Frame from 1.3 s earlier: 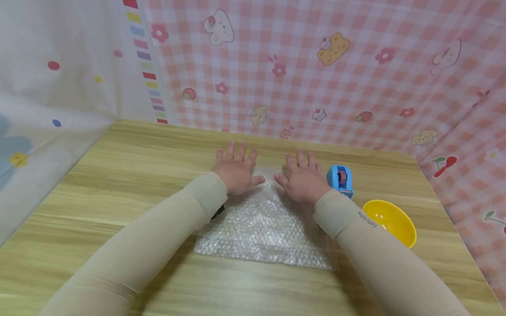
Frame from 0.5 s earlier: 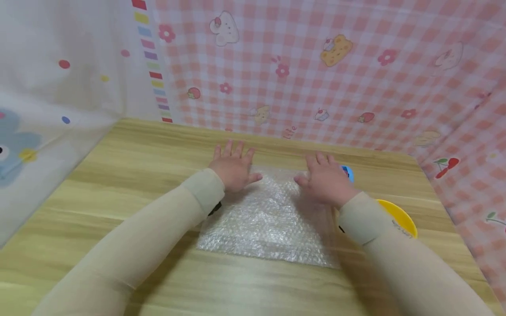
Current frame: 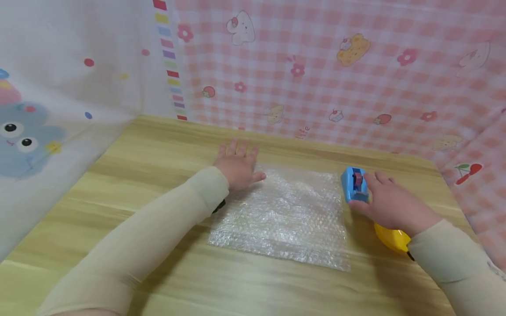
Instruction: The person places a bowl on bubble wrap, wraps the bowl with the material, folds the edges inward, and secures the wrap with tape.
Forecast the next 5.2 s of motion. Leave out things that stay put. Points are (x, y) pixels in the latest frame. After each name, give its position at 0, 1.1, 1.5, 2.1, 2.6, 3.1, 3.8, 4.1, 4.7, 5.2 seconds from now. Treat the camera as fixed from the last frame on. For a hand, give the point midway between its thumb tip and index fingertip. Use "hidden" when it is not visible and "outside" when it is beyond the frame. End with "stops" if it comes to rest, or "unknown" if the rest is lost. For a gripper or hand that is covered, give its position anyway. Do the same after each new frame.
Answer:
yellow bowl: (395, 234) (394, 228) (392, 228) (386, 221) (351, 211) (307, 202) (283, 200) stops
left hand: (259, 161) (248, 162) unknown
right hand: (350, 188) (375, 220) (375, 221) (368, 215) (336, 205) (298, 199) (275, 198) (273, 199) (271, 201) (280, 197)

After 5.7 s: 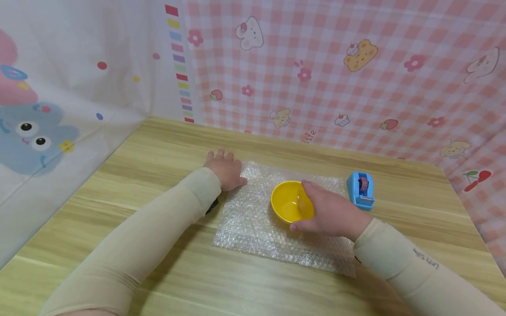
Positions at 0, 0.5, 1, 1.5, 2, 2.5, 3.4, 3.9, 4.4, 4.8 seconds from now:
left hand: (242, 171) (245, 173) (246, 176) (257, 177) (269, 185) (275, 191) (280, 200) (281, 202) (283, 195) (287, 192)

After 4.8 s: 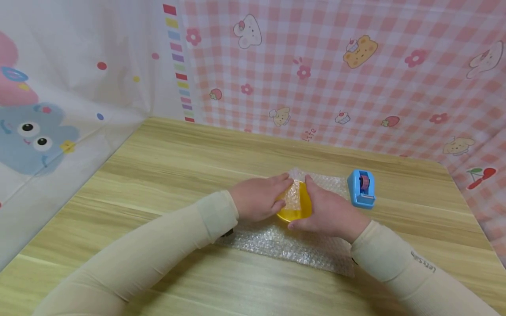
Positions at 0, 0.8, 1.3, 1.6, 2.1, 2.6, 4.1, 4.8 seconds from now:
clear bubble wrap sheet: (285, 221) (288, 225) (291, 225) stops
right hand: (293, 198) (295, 198) (314, 179) (319, 178) (320, 181) (319, 186) (322, 179) (319, 178)

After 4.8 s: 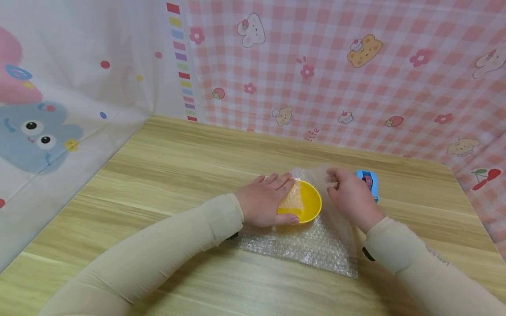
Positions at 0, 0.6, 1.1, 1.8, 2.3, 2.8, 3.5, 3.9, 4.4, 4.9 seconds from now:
right hand: (322, 178) (308, 188) (299, 194) (294, 202) (294, 202) (294, 200) (294, 204) (300, 212) (318, 235) (328, 255)

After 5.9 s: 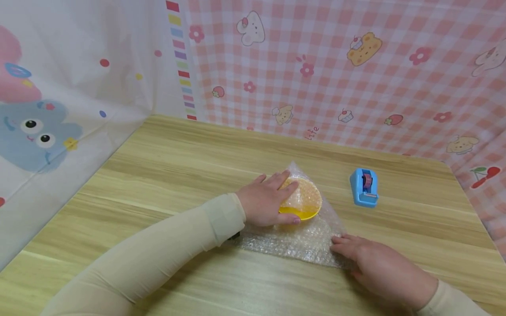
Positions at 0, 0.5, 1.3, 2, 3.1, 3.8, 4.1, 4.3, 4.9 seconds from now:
clear bubble wrap sheet: (298, 225) (298, 224) (295, 224) (290, 217) stops
right hand: (333, 252) (330, 247) (327, 227) (314, 210) (294, 190) (295, 193) (295, 198) (294, 197) (296, 184)

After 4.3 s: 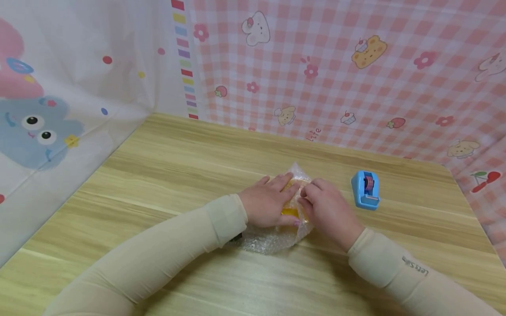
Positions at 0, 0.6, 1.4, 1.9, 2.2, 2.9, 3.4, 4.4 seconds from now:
right hand: (296, 199) (298, 185) (302, 204) (312, 212) (312, 209) (300, 188) (298, 182) (295, 183)

